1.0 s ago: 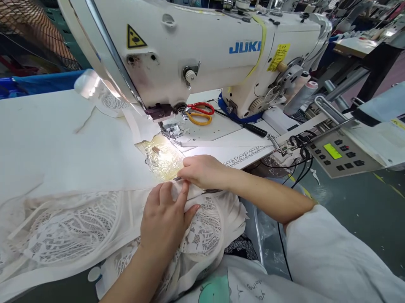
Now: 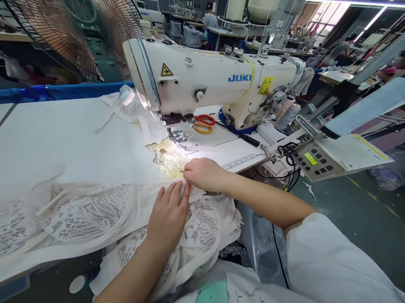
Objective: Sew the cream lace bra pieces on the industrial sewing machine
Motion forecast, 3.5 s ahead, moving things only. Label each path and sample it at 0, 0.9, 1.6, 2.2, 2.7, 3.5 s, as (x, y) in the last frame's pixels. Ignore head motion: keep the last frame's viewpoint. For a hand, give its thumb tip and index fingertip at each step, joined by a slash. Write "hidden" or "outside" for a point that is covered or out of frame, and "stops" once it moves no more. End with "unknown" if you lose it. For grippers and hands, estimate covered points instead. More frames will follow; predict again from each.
cream lace bra: (82, 217) (110, 192) (109, 184) (105, 184) stops
small dark metal tool: (182, 172) (175, 166) (172, 171) (166, 174) (172, 175) (161, 172)
left hand: (186, 201)/(189, 186) (169, 226)/(180, 213) (155, 197)/(160, 182) stops
right hand: (189, 178)/(190, 180) (175, 178)/(181, 176) (174, 168)/(175, 171) (170, 173)/(170, 175) (178, 176)/(177, 178) (166, 173)/(165, 175)

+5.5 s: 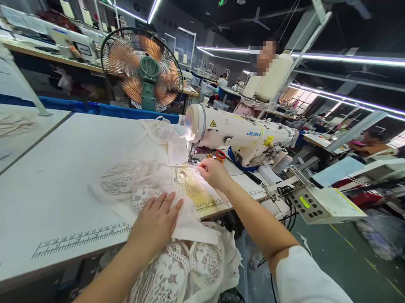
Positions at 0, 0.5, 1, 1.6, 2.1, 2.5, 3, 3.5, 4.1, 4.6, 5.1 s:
cream lace bra: (144, 192) (132, 188) (168, 188) (171, 179) (167, 178) (166, 177) (166, 176) (163, 168) (174, 166) (176, 164) (176, 161)
small dark metal tool: hidden (141, 189) (237, 169) hidden hidden hidden hidden hidden hidden hidden hidden
left hand: (172, 214)/(181, 202) (171, 207)/(174, 201) (176, 191)/(178, 179) (191, 179)/(190, 175) (192, 184)/(190, 171) (193, 181)/(189, 169) (194, 178)/(189, 168) (190, 183)/(189, 174) (179, 181)/(175, 166) (174, 174)/(171, 158) (171, 168)/(168, 153)
right hand: (198, 168)/(197, 173) (159, 196)/(144, 201) (237, 170)/(232, 168) (195, 206)/(193, 194) (196, 204)/(193, 192) (196, 199)/(194, 187) (195, 198)/(193, 185) (197, 194)/(195, 184) (194, 188)/(196, 184) (190, 186)/(194, 182) (189, 183)/(192, 180)

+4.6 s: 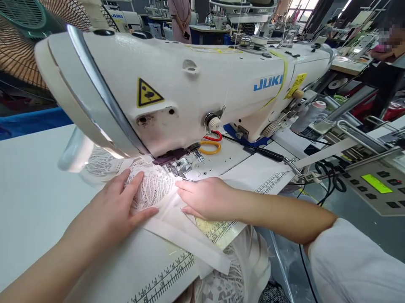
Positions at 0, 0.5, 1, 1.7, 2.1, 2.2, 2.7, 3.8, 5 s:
cream lace bra: (146, 185) (144, 179) (137, 181) (136, 182) (136, 176) (136, 175) (134, 171) (128, 163) (120, 153)
left hand: (150, 201)/(138, 173) (144, 191)/(132, 166) (175, 232)/(182, 220) (187, 215)/(176, 189) (183, 217)/(175, 185) (182, 216)/(175, 184) (178, 210)/(172, 180) (176, 221)/(188, 205) (166, 214)/(180, 195)
right hand: (179, 215)/(186, 199) (175, 214)/(181, 198) (211, 267)/(218, 256) (207, 237)/(199, 224) (208, 243)/(199, 225) (208, 243)/(199, 225) (208, 242)/(200, 224) (199, 223)/(193, 206) (185, 210)/(183, 187)

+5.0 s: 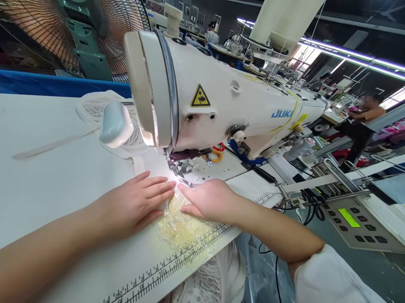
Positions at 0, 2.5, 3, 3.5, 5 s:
cream lace bra: (130, 139) (109, 122) (65, 158) hidden hidden
red and orange scissors: (215, 153) hidden (253, 211) outside outside
left hand: (160, 211)/(177, 194) (139, 161)/(155, 153) (75, 235)/(86, 247) unknown

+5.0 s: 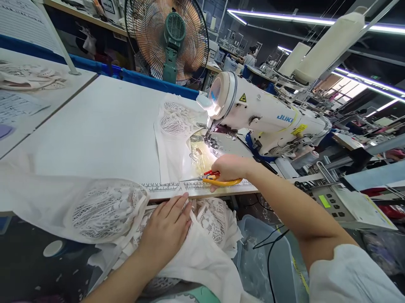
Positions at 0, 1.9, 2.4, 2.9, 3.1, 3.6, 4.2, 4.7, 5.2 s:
cream lace bra: (127, 215) (211, 227) (215, 257) (217, 243) (234, 247) (234, 242) (240, 240) (237, 238) (237, 237)
red and orange scissors: (212, 178) (222, 254) (239, 238) (234, 219) (238, 217) (246, 212) (256, 214) (239, 231) (236, 230)
right hand: (209, 191)/(223, 179) (229, 260)/(234, 250) (240, 258)/(251, 240) (241, 226)/(245, 221) (242, 227)/(247, 220) (240, 228)/(251, 220) (249, 239)/(257, 223) (237, 252)/(244, 237) (235, 250)/(241, 235)

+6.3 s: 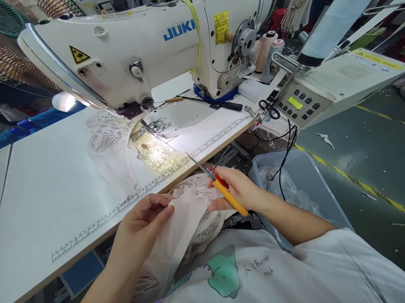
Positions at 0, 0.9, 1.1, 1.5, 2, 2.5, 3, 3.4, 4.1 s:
cream lace bra: (177, 231) (169, 245) (169, 246) (168, 239) (155, 282) (154, 294) (144, 296) (140, 300) outside
red and orange scissors: (217, 181) (183, 193) (182, 195) (213, 179) (243, 197) (170, 255) (176, 248) (188, 244) (191, 240)
left hand: (173, 205)/(164, 206) (172, 209)/(165, 212) (174, 208)/(167, 211) (155, 231)/(159, 229) (143, 280)/(148, 285) (156, 267)/(166, 272) (104, 290)/(129, 272) outside/(113, 297) outside/(110, 292)
right hand: (202, 211)/(214, 191) (175, 212)/(182, 201) (177, 214)/(181, 202) (195, 191)/(199, 185) (215, 203)/(228, 199) (170, 276)/(176, 256) (171, 266)/(180, 252) (179, 257)/(180, 259) (180, 257)/(192, 245)

